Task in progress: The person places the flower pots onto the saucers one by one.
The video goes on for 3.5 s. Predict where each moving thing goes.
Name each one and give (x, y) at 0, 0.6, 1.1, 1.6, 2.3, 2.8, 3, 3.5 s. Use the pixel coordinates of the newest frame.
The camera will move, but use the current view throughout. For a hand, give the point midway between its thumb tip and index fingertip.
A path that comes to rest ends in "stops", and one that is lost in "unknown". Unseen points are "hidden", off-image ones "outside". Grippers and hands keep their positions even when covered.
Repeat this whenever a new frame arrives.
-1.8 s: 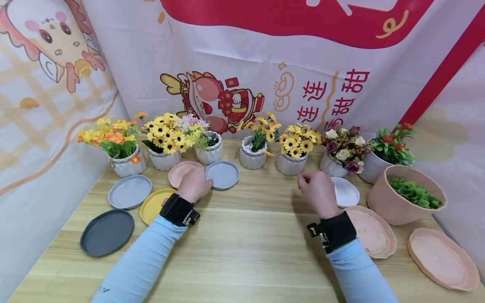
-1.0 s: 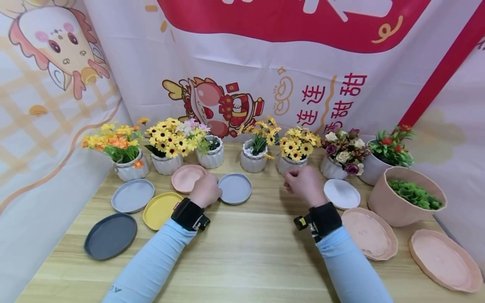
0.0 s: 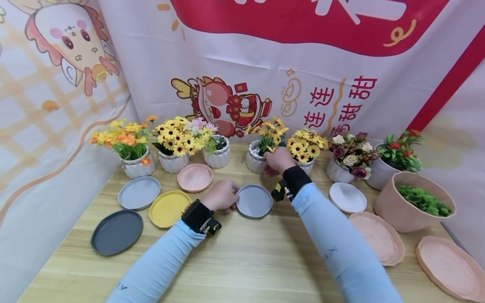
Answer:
small blue-gray saucer: (254, 201) (240, 192) (238, 189) (239, 193) (237, 198) (237, 200) (238, 201) (241, 201)
white pot with orange-yellow daisies and pebbles: (258, 157) (258, 157) (257, 158) (250, 170) (239, 181) stops
left hand: (235, 196) (222, 188) stops
right hand: (263, 157) (261, 155) (265, 152) (260, 159) (247, 169) (247, 170) (248, 171) (310, 171)

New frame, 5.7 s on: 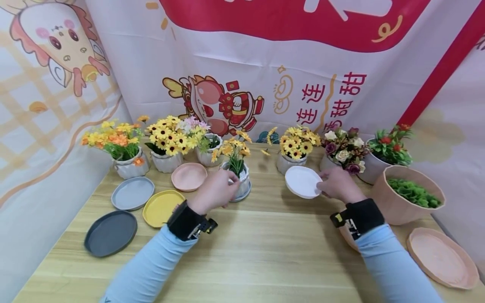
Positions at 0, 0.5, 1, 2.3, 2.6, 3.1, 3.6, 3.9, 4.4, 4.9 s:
small white saucer: (304, 182) (279, 185) (275, 192) (275, 190) (275, 191) (274, 191) (275, 201) stops
white pot with yellow sunflowers: (293, 154) (293, 154) (293, 154) (292, 154) (292, 155) (294, 157) (280, 175) stops
left hand: (238, 183) (256, 188) (259, 193) stops
right hand: (314, 184) (291, 185) (286, 189) (299, 154) (300, 152) (301, 155) (290, 172) (288, 175) stops

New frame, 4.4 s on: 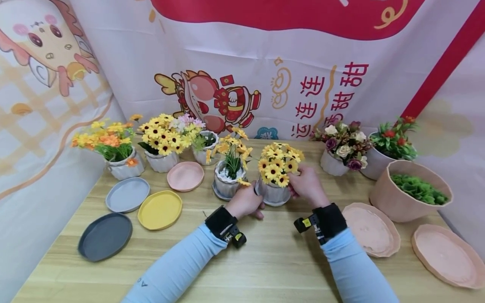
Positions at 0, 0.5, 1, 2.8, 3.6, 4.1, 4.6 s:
large pink scalloped saucer: (371, 229) (371, 229) (371, 229) (340, 208) (324, 197) (329, 198) (329, 197)
left hand: (257, 191) (259, 193) (259, 193) (277, 206) (295, 193) stops
right hand: (284, 175) (284, 176) (304, 171) (356, 203) (333, 197) (413, 173) unknown

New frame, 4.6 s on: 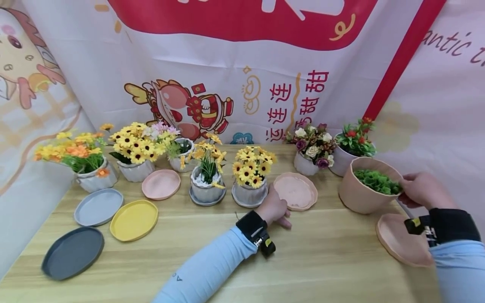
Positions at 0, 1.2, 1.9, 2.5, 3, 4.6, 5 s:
large pink scalloped saucer: (295, 191) (293, 192) (300, 206) stops
large pink pot with green plant: hidden (339, 176) (303, 176) stops
large pink scalloped saucer: (403, 241) (403, 241) (403, 241) (403, 241) (403, 241) hidden (352, 195)

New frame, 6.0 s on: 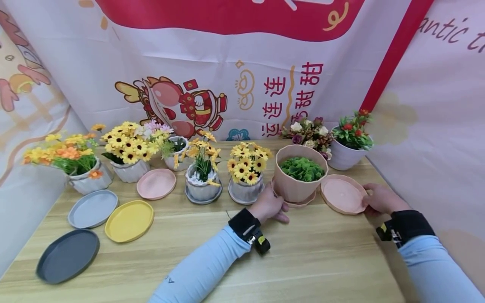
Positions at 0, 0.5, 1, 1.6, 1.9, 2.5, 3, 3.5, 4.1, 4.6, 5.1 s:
large pink scalloped saucer: (344, 194) (345, 193) (346, 193) (349, 191) (347, 191) (347, 191) (350, 196) (357, 203) (357, 205) (336, 207) (336, 207)
white ribbed pot with red flowers: (349, 147) (349, 147) (349, 147) (349, 148) (349, 147) (362, 133) (365, 161) (355, 173) (355, 174) (346, 171) (346, 171)
left hand: (277, 191) (282, 214) (331, 224) (333, 203) (335, 206) (336, 204) (337, 204) (337, 206) (337, 211) (340, 218) (285, 204)
right hand: (359, 196) (359, 195) (370, 169) (367, 145) (363, 146) (376, 141) (386, 161) (373, 172) (376, 171) (387, 171) (401, 158)

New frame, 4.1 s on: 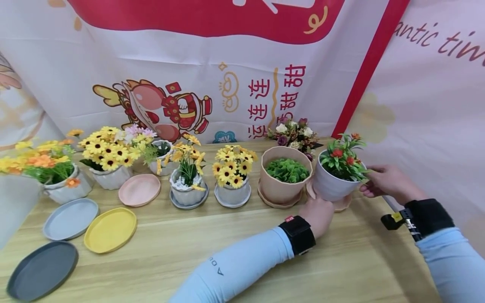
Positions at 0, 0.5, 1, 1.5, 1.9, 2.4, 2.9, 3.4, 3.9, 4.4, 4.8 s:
large pink scalloped saucer: (339, 205) (318, 208) (318, 208) (318, 208) (318, 208) (318, 208) (318, 208) (318, 208) (318, 208) hidden hidden
yellow saucer: (111, 230) (111, 230) (111, 230) (111, 230) (111, 230) (110, 229) (119, 242) (152, 237) (158, 237) stops
left hand: (322, 211) (325, 217) (271, 206) (135, 192) (89, 219) (94, 220) (106, 225) (134, 228) (141, 226) (142, 231) (142, 231)
right hand: (358, 170) (369, 170) (381, 157) (302, 182) (227, 218) (203, 221) (209, 219) (229, 193) (207, 122) (175, 132) (165, 142)

